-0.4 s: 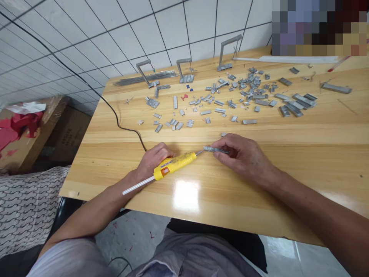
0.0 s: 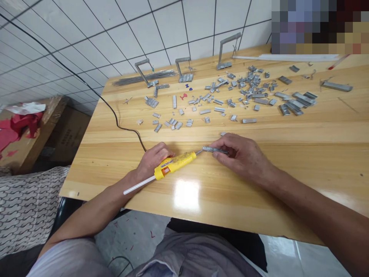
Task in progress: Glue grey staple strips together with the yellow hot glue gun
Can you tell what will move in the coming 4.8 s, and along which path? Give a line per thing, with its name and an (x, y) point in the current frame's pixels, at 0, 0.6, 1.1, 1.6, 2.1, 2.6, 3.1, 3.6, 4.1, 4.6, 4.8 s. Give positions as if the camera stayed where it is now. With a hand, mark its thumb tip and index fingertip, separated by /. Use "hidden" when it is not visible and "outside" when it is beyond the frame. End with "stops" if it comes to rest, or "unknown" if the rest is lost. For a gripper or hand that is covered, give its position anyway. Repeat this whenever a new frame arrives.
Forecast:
yellow hot glue gun: (173, 165) (173, 165) (173, 164) (173, 164) (173, 165) (172, 160) (124, 126) (123, 130) stops
grey staple strip: (213, 150) (212, 150) (212, 150) (212, 151) (213, 150) (212, 150) (209, 150) (208, 151) (207, 156) (200, 153) (199, 155)
grey staple strip: (223, 134) (223, 134) (223, 134) (223, 134) (223, 134) (223, 134) (223, 134) (226, 135) (228, 135) stops
left hand: (172, 159)/(174, 158) (173, 159)/(174, 158) (173, 159)/(174, 159) (172, 159)/(173, 159) (173, 160)/(173, 159) (171, 156)/(172, 155) (125, 136)/(121, 127) (165, 155)/(162, 143) (211, 155)/(203, 152) (204, 156)/(204, 148) (203, 157)/(203, 147)
right hand: (216, 152)/(211, 152) (215, 152)/(211, 152) (215, 152)/(211, 152) (215, 152)/(211, 153) (215, 152)/(210, 152) (215, 152)/(211, 152) (213, 153)/(210, 151) (209, 162)/(209, 153) (212, 156)/(215, 150) (230, 137)/(230, 133) (231, 136)/(230, 137)

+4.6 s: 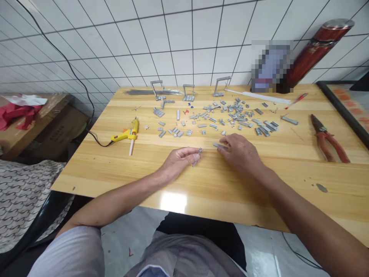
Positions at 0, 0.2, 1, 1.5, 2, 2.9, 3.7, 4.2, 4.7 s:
grey staple strip: (221, 146) (220, 147) (210, 155) (209, 156) (210, 157) (210, 157) (210, 158) (208, 156) (206, 157)
left hand: (201, 156)/(201, 152) (201, 157)/(200, 151) (201, 160)/(201, 155) (202, 162)/(202, 154) (202, 163)/(203, 156) (202, 163)/(203, 157) (205, 163)/(200, 159) (197, 154)/(196, 152) (197, 164)/(200, 155)
right hand: (220, 147)/(220, 145) (221, 147)/(220, 147) (212, 156)/(210, 158) (212, 157)/(210, 159) (211, 158)/(209, 159) (212, 158)/(209, 160) (210, 160)/(208, 160) (211, 157)/(209, 158) (210, 159)/(208, 157)

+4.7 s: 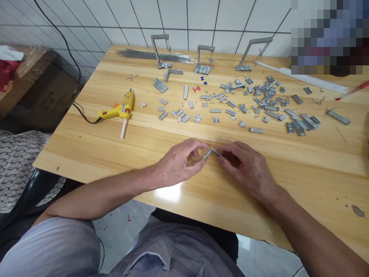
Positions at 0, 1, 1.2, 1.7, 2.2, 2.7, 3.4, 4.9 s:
left hand: (203, 161)/(209, 151) (197, 166)/(213, 151) (198, 166)/(214, 151) (198, 167)/(214, 151) (199, 167)/(214, 151) (199, 167)/(214, 152) (197, 168)/(214, 152) (198, 152)/(200, 154)
right hand: (221, 156)/(218, 153) (225, 158)/(215, 149) (224, 158)/(213, 150) (223, 158)/(211, 150) (223, 158)/(211, 150) (222, 157)/(211, 149) (224, 160)/(215, 149) (233, 153)/(230, 147)

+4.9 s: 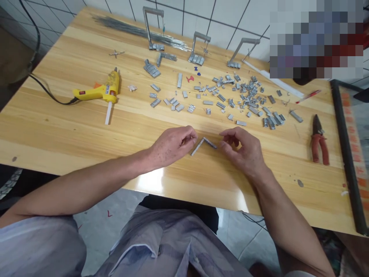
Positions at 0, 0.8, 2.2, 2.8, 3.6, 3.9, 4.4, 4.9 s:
grey staple strip: (210, 143) (208, 142) (212, 143) (209, 146) (207, 150) (207, 150) stops
left hand: (192, 140)/(193, 143) (195, 136)/(193, 140) (200, 151)/(197, 142) (198, 145)/(201, 143) (201, 148)/(199, 150) stops
right hand: (222, 142)/(220, 137) (211, 144)/(212, 143) (213, 145)/(211, 142) (213, 150)/(212, 148) (212, 152)/(209, 151) (213, 154)/(209, 152) stops

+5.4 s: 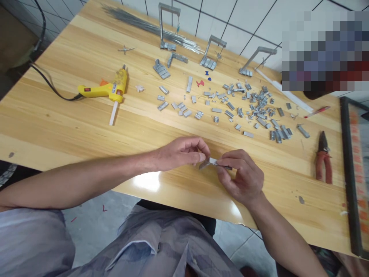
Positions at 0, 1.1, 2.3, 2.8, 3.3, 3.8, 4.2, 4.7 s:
left hand: (208, 160)/(207, 157) (204, 167)/(217, 157) (214, 157)/(210, 155) (215, 160)/(210, 156) (216, 160)/(210, 156) (215, 159)/(210, 157) (216, 159)/(211, 158) (217, 160)/(210, 162)

